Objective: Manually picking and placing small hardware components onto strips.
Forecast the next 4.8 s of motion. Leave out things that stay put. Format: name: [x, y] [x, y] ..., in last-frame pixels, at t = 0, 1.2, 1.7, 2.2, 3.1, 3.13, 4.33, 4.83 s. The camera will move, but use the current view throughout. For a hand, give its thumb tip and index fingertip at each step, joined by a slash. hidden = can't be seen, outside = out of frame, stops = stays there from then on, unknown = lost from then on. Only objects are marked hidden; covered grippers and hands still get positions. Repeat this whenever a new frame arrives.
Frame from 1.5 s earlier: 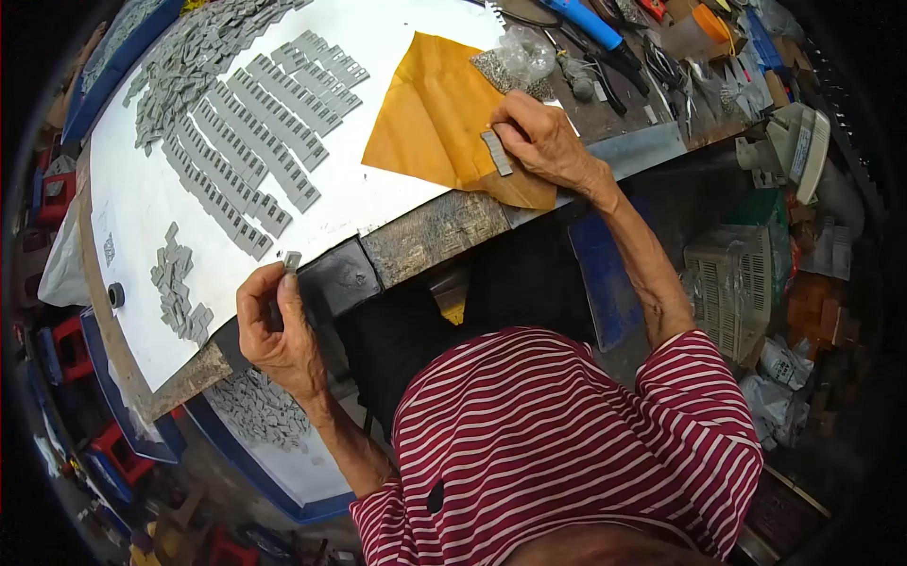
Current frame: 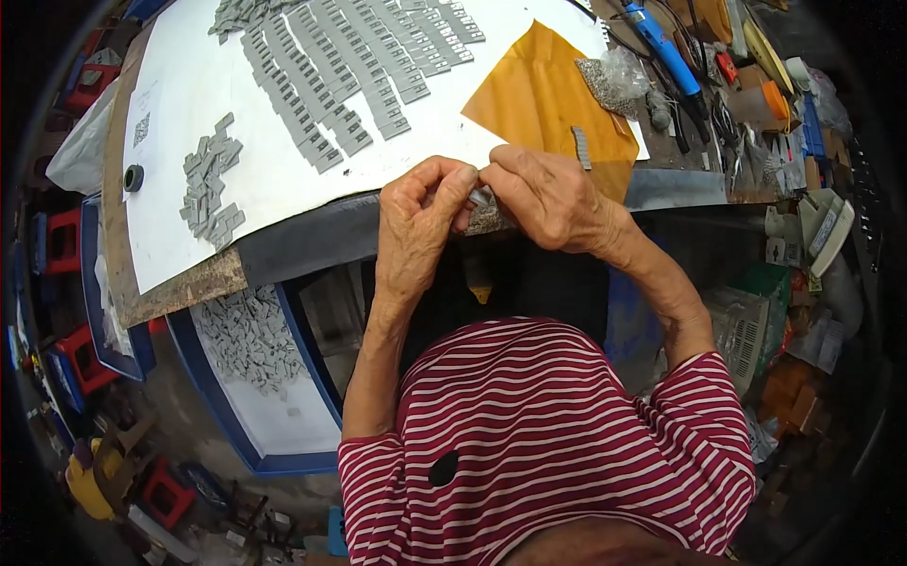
small gray plastic strip: [478, 197] [478, 224] [470, 203] stops
left hand: [469, 172]/[479, 185] [475, 194]/[478, 213] [458, 206]/[462, 193] [462, 211]/[464, 191] stops
right hand: [501, 192]/[494, 168] [490, 187]/[495, 203] [498, 188]/[507, 204] [492, 193]/[496, 207] [483, 198]/[475, 206] stops

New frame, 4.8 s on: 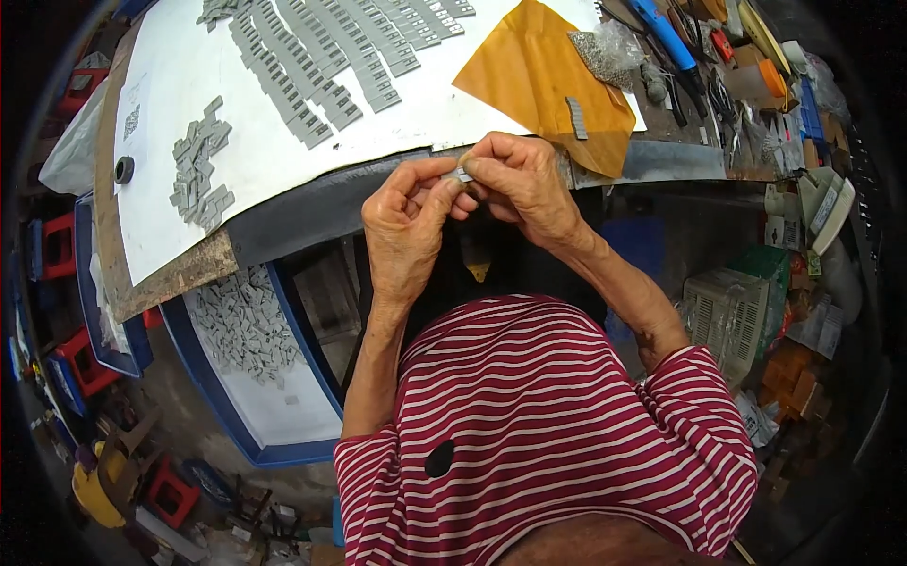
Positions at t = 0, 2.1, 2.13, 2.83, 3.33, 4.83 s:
small gray plastic strip: [461, 174] [425, 96] [425, 96] [413, 85] [415, 83] [411, 77]
left hand: [456, 182]/[459, 164] [417, 111]/[415, 94] [418, 109]/[415, 93] [376, 117]/[374, 101] [368, 123]/[368, 111] unknown
right hand: [472, 163]/[468, 175] [438, 108]/[436, 90] [440, 106]/[437, 88] [441, 87]/[444, 74] [439, 86]/[435, 71] [595, 91]/[595, 85]

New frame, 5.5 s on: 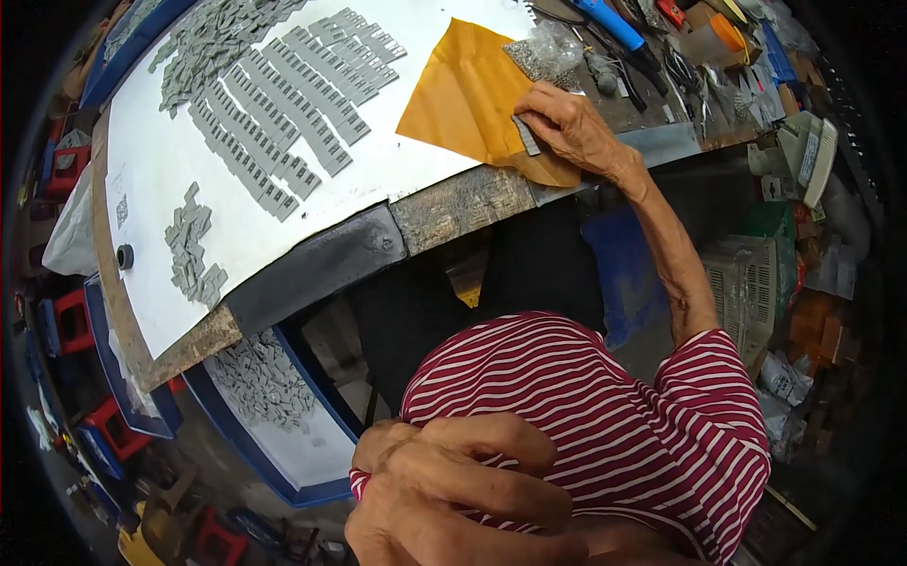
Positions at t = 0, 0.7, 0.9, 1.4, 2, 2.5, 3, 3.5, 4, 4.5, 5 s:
small gray plastic strip: hidden hidden hidden hidden [180, 203] [242, 191] [419, 206] [445, 207] [441, 196] [446, 221] [464, 223]
tiny metal clip: hidden hidden hidden hidden hidden hidden [493, 143] [481, 163] [468, 186] [455, 210] [457, 212]
left hand: outside [316, 321]/[312, 304] [207, 289]/[206, 277] [193, 191]/[192, 182] [189, 195]/[183, 197] [240, 201]/[230, 195] [415, 206]/[419, 192] [436, 207]/[443, 199] [435, 197]/[450, 204] [439, 213]/[448, 223] [457, 220]/[458, 223]
right hand: [529, 116]/[523, 107] [534, 113]/[528, 108] [536, 114]/[529, 108] [536, 113]/[531, 107] [533, 93]/[531, 98] [534, 107]/[533, 112] [499, 144]/[500, 144] [462, 196]/[462, 190] [465, 218]/[449, 194] [481, 199]/[475, 200] [477, 210]/[479, 217]

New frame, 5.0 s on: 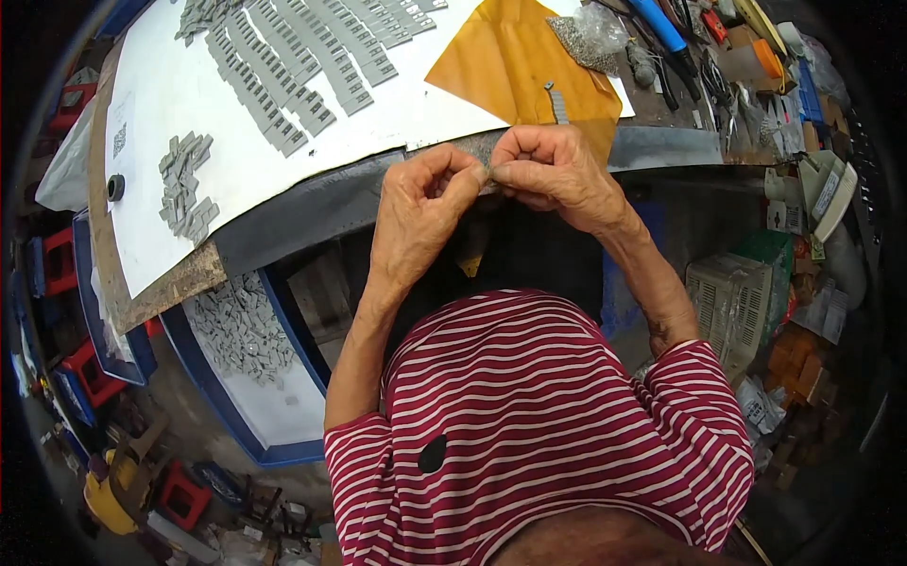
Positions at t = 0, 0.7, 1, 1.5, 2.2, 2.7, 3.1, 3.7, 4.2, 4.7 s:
small gray plastic strip: [485, 181] [466, 179] [469, 185] [471, 191] [464, 196] [449, 192] [409, 164] [197, 70] [207, 57] [202, 61]
tiny metal clip: [479, 169] [480, 173] [480, 180] [480, 190] [470, 188] [459, 185] [415, 161] hidden hidden hidden
left hand: [479, 176]/[478, 180] [473, 189]/[471, 167] [473, 196]/[474, 175] [478, 200]/[476, 178] [464, 208]/[460, 185] [447, 199]/[444, 181] [399, 182]/[396, 161] [205, 71]/[199, 69] [209, 63]/[208, 60] [203, 67]/[200, 59]
right hand: [502, 169]/[502, 178] [495, 174]/[497, 175] [494, 176]/[497, 182] [490, 183]/[492, 189] [488, 178]/[487, 191] [469, 178]/[469, 182] [438, 143]/[425, 154] [470, 186]/[457, 186] [491, 212]/[479, 211] [480, 219]/[470, 218]

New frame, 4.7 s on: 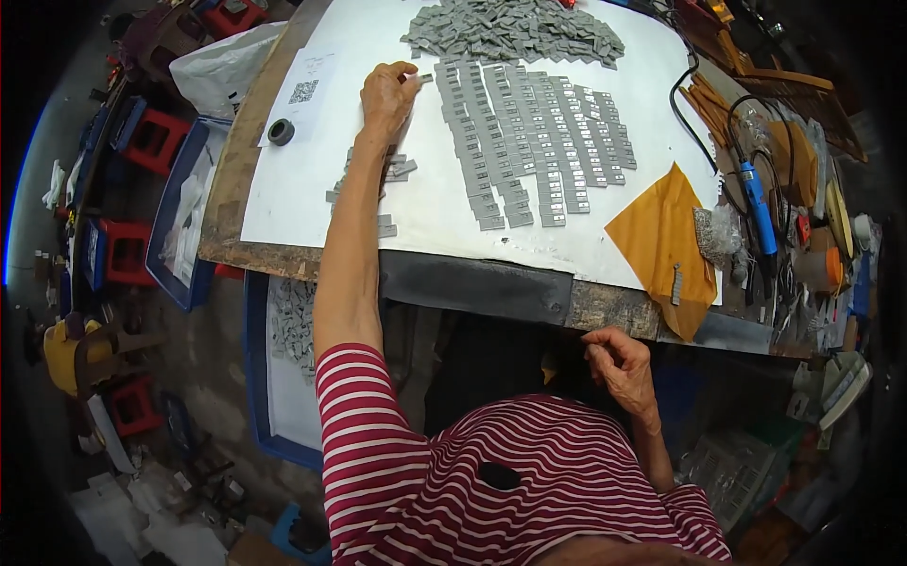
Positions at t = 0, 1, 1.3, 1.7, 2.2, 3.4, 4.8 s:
small gray plastic strip: hidden hidden hidden [379, 130] [402, 156] [523, 300] [610, 297]
left hand: [417, 84]/[415, 73] [380, 142]/[376, 139] [375, 143]/[369, 141] [377, 135]/[373, 134] [398, 185]/[396, 160] [521, 303]/[520, 286] [607, 296]/[609, 281]
right hand: [595, 348]/[587, 344] [589, 358]/[583, 351] [650, 340]/[645, 335] [689, 276]/[692, 269] [682, 268]/[681, 260] [687, 264]/[690, 261] [634, 304]/[629, 306]

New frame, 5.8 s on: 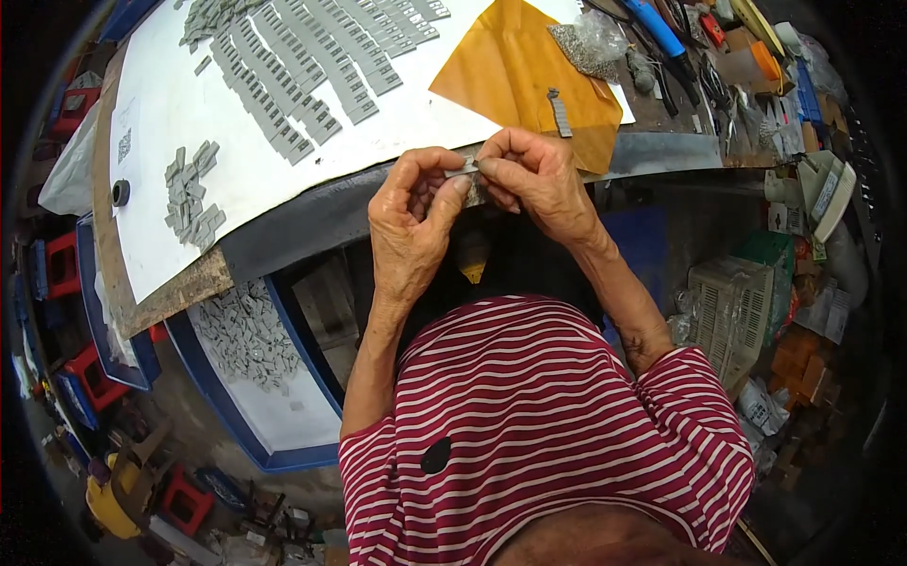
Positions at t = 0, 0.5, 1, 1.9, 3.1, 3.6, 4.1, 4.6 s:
small gray plastic strip: [462, 168] [459, 176] [458, 179] [447, 173] [212, 77] [214, 69] [207, 71] [207, 71]
left hand: [460, 177]/[460, 163] [450, 185]/[447, 163] [454, 186]/[457, 167] [440, 185]/[436, 162] [212, 81]/[208, 80] [215, 76]/[209, 74] [198, 86]/[196, 83] [205, 149]/[205, 142]
right hand: [487, 162]/[484, 169] [480, 175]/[485, 179] [480, 177]/[479, 175] [464, 164]/[465, 167] [499, 190]/[485, 186] [495, 203]/[484, 198] [491, 214]/[482, 209] [489, 223]/[479, 218]

